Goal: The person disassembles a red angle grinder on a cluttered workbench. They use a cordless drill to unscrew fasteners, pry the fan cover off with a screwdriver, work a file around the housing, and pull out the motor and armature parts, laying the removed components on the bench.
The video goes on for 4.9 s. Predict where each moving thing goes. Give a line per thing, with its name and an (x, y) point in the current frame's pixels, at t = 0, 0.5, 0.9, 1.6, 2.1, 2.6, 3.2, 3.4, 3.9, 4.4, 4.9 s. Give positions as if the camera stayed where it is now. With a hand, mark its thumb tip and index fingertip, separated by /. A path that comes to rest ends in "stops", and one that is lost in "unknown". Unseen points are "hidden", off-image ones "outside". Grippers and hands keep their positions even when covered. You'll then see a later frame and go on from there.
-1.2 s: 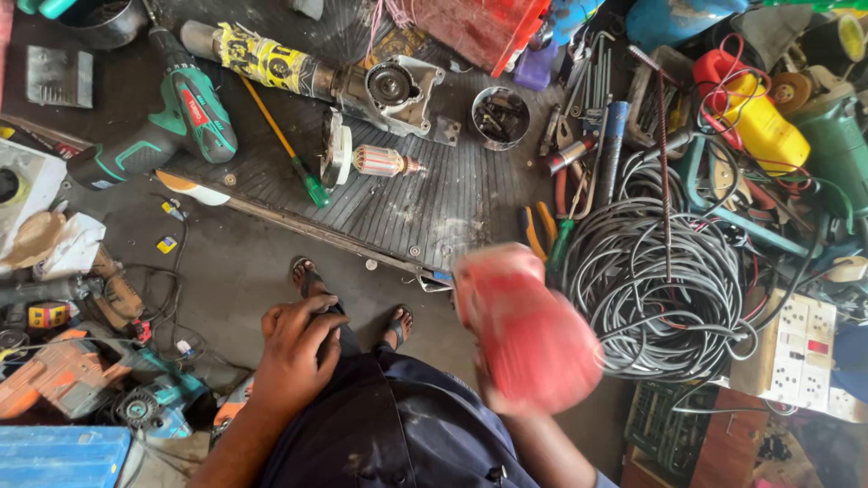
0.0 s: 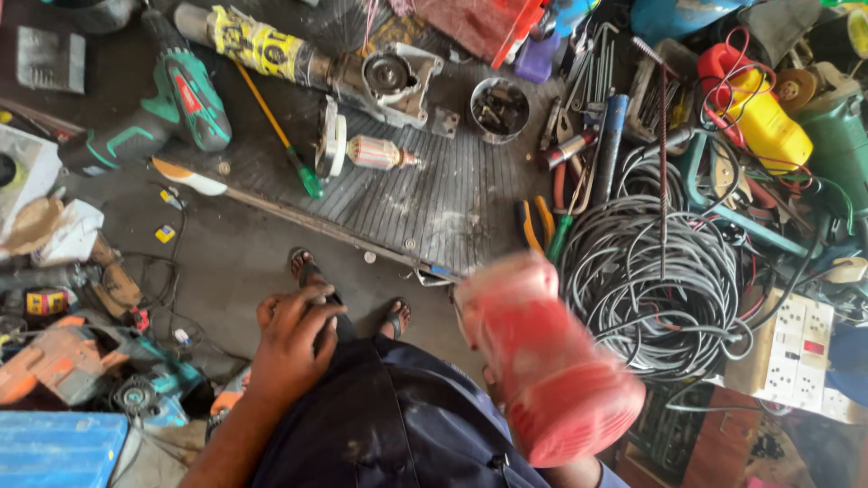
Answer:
red motor housing with black handle: (545, 359) (479, 267) (476, 231) (488, 239) (499, 224) (544, 228) (535, 236) (535, 234) (553, 225) (514, 248) (513, 246)
left hand: (332, 326)/(338, 310) (361, 323)/(356, 286) (443, 295)/(424, 207) (455, 276)/(462, 199) (460, 266)/(471, 192) (508, 284)/(506, 194) (481, 277)/(496, 203) (478, 274)/(493, 200) (467, 259)/(484, 174) (468, 286)/(489, 194) (474, 261)/(487, 204)
right hand: (474, 339)/(480, 316) (496, 333)/(495, 339) (511, 267)/(497, 304) (595, 338)/(560, 338) (625, 354)/(538, 309) (665, 258)/(601, 277) (684, 244)/(602, 263) (680, 241)/(600, 259) (661, 238)/(606, 267) (691, 173)/(653, 187) (740, 6)/outside

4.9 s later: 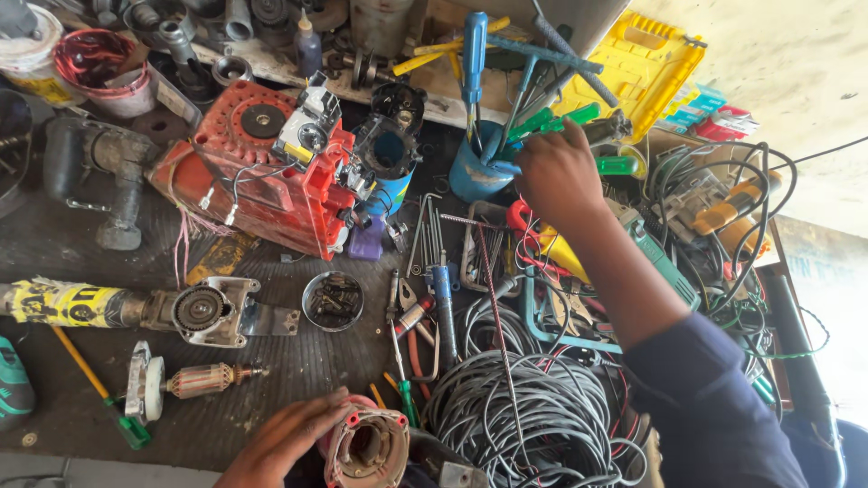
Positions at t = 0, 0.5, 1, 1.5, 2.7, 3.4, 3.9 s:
left hand: (328, 474)/(340, 399) (316, 479)/(314, 402) outside/(336, 448) outside outside/(390, 469) (354, 446)/(373, 423) (354, 451)/(370, 430)
right hand: (518, 179)/(520, 168) (504, 115)/(512, 109) (516, 166)/(513, 150) (595, 126)/(597, 111) (442, 468)/(435, 464) (440, 452)/(431, 441) (438, 449)/(426, 439)

